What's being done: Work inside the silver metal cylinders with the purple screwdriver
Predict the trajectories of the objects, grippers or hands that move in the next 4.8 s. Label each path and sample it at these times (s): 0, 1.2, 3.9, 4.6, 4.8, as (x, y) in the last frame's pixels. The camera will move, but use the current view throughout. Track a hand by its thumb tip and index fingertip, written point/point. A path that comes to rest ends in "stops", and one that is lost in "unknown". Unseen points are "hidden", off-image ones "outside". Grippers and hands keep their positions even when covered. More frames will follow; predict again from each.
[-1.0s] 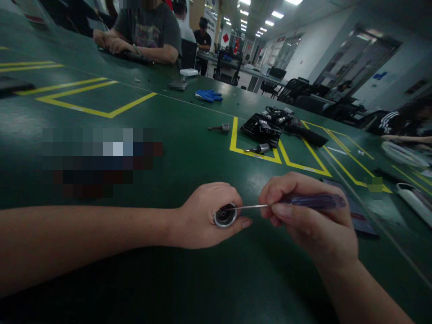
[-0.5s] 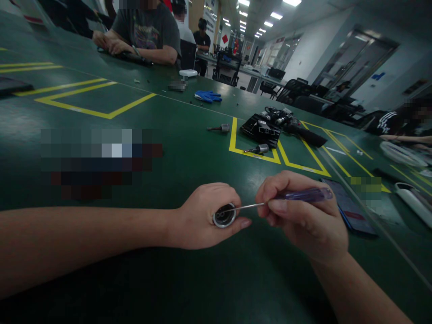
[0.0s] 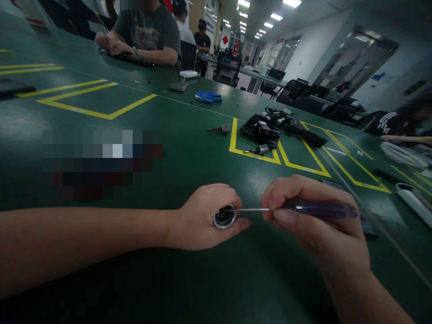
purple-handled screwdriver: (296, 209) (388, 178) (398, 169) (363, 190) (356, 193)
silver metal cylinder: (224, 215) (226, 214) (250, 134) stops
silver metal cylinder: (263, 149) (263, 149) (284, 151) (260, 182) (260, 185)
left hand: (248, 223)/(234, 220) (275, 238)/(257, 234) (299, 158)/(299, 149) (275, 194)/(281, 179) (275, 196)/(280, 182)
right hand: (277, 212)/(276, 216) (400, 176)/(402, 177) (406, 146)/(382, 139) (348, 191)/(355, 193) (340, 194)/(345, 199)

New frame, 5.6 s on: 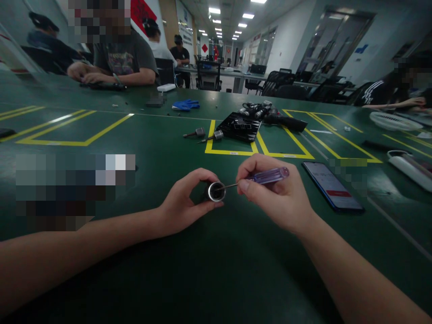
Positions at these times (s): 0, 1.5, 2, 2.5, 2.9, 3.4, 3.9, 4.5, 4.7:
purple-handled screwdriver: (257, 180) (259, 183) (260, 182) (254, 176) (249, 171) (197, 234) (209, 190) (234, 184) (231, 186)
silver metal cylinder: (215, 192) (221, 200) (220, 202) (218, 204) (218, 211) (169, 301) (180, 222) (205, 199) (204, 200)
left hand: (219, 203)/(218, 186) (224, 220)/(221, 191) (223, 222)/(221, 194) (220, 227)/(219, 197) (217, 235)/(219, 206) outside/(175, 286) (183, 249)/(180, 208) (208, 218)/(206, 190) (208, 219)/(207, 192)
right hand: (240, 183)/(242, 190) (238, 189)/(241, 196) (239, 188)/(241, 196) (234, 180)/(239, 191) (227, 182)/(236, 191) (167, 257)/(183, 271) (181, 210)/(186, 217) (216, 193)/(214, 196) (213, 196)/(212, 198)

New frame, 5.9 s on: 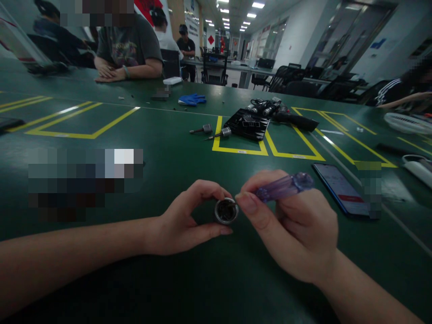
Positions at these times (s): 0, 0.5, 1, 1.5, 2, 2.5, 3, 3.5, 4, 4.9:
purple-handled screwdriver: (267, 193) (268, 194) (274, 191) (269, 194) (268, 195) (262, 200) (260, 198) (260, 199) (263, 200) (268, 190)
left hand: (225, 231)/(227, 201) (228, 229)/(229, 204) (226, 231)/(227, 203) (226, 232)/(226, 205) (221, 232)/(221, 204) (223, 223)/(221, 203) (222, 223)/(221, 202) (223, 225)/(221, 203) (224, 224)/(223, 204) (222, 220)/(228, 217)
right hand: (242, 201)/(251, 218) (240, 200)/(242, 209) (237, 201)/(251, 219) (236, 205)/(244, 218) (239, 205)/(243, 218) (238, 209)/(244, 220) (235, 207)/(248, 223) (236, 206)/(245, 220) (238, 207)/(244, 222) (241, 198)/(242, 209)

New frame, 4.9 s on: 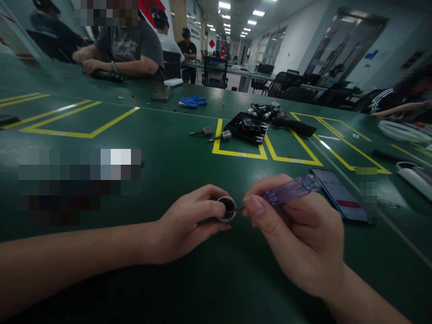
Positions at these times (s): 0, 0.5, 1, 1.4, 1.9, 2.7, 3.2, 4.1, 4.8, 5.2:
purple-handled screwdriver: (273, 196) (274, 192) (272, 202) (281, 201) (274, 205) (274, 204) (274, 199) (272, 203) (266, 225) (261, 242)
silver metal cylinder: (226, 209) (225, 211) (225, 213) (225, 213) (224, 211) (223, 210) (224, 212) (222, 211) (218, 210) (205, 205)
left hand: (224, 225)/(231, 222) (224, 228)/(225, 220) (227, 229)/(226, 210) (224, 229)/(225, 211) (225, 225)/(223, 211) (225, 226)/(227, 213) (224, 226)/(226, 224) (223, 226)/(223, 211) (221, 226)/(218, 209) (210, 223)/(204, 203)
right hand: (246, 204)/(248, 216) (255, 198)/(254, 205) (247, 209)/(250, 222) (252, 207)/(253, 217) (248, 213)/(246, 220) (248, 210)/(246, 218) (249, 204)/(248, 214) (247, 211)/(248, 221) (240, 223)/(235, 230) (234, 230)/(228, 240)

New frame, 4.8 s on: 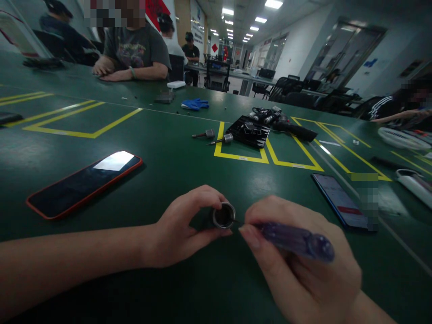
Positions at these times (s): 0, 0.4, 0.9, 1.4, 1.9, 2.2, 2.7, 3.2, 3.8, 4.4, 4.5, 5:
purple-handled screwdriver: (275, 234) (273, 252) (274, 243) (270, 232) (269, 228) (262, 225) (265, 222) (267, 215) (268, 213) (269, 214) stops
silver metal cylinder: (223, 215) (211, 210) (210, 212) (215, 212) (217, 212) (217, 211) (219, 211) stops
left hand: (226, 232)/(225, 215) (216, 228)/(211, 209) (214, 227)/(210, 212) (218, 227)/(219, 217) (219, 227)/(215, 206) (219, 227)/(216, 208) (220, 225)/(218, 210) (221, 223)/(224, 218) (219, 225)/(223, 214) stops
right hand: (249, 231)/(244, 238) (244, 238)/(239, 249) (241, 237)/(239, 238) (242, 223)/(238, 233) (241, 228)/(238, 231) (240, 224)/(237, 229) (242, 226)/(241, 225) (243, 218)/(242, 220) (247, 218)/(243, 221) (247, 217)/(241, 218) (246, 219)/(241, 220) (245, 220)/(242, 220)

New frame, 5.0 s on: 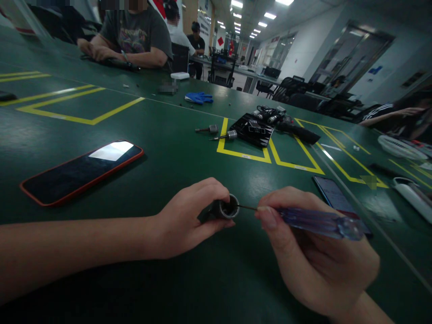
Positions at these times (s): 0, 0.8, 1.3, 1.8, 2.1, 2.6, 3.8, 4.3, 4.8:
purple-handled screwdriver: (290, 216) (291, 209) (275, 213) (266, 212) (278, 213) (283, 211) (289, 196) (289, 205) (298, 208)
silver metal cylinder: (228, 206) (230, 213) (233, 219) (232, 218) (230, 213) (229, 210) (232, 213) (232, 218) (231, 217)
left hand: (227, 220)/(230, 208) (229, 224)/(232, 210) (228, 225)/(234, 214) (228, 224)/(234, 212) (228, 221)/(230, 208) (229, 222)/(232, 209) (230, 230)/(237, 219) (230, 233)/(233, 212) (228, 233)/(233, 211)
right hand: (260, 218)/(259, 218) (263, 214)/(264, 220) (253, 217)/(256, 227) (248, 217)/(251, 230) (254, 219)/(253, 222) (256, 215)/(257, 218) (263, 200)/(268, 213) (262, 210)/(268, 222) (266, 213)/(271, 222)

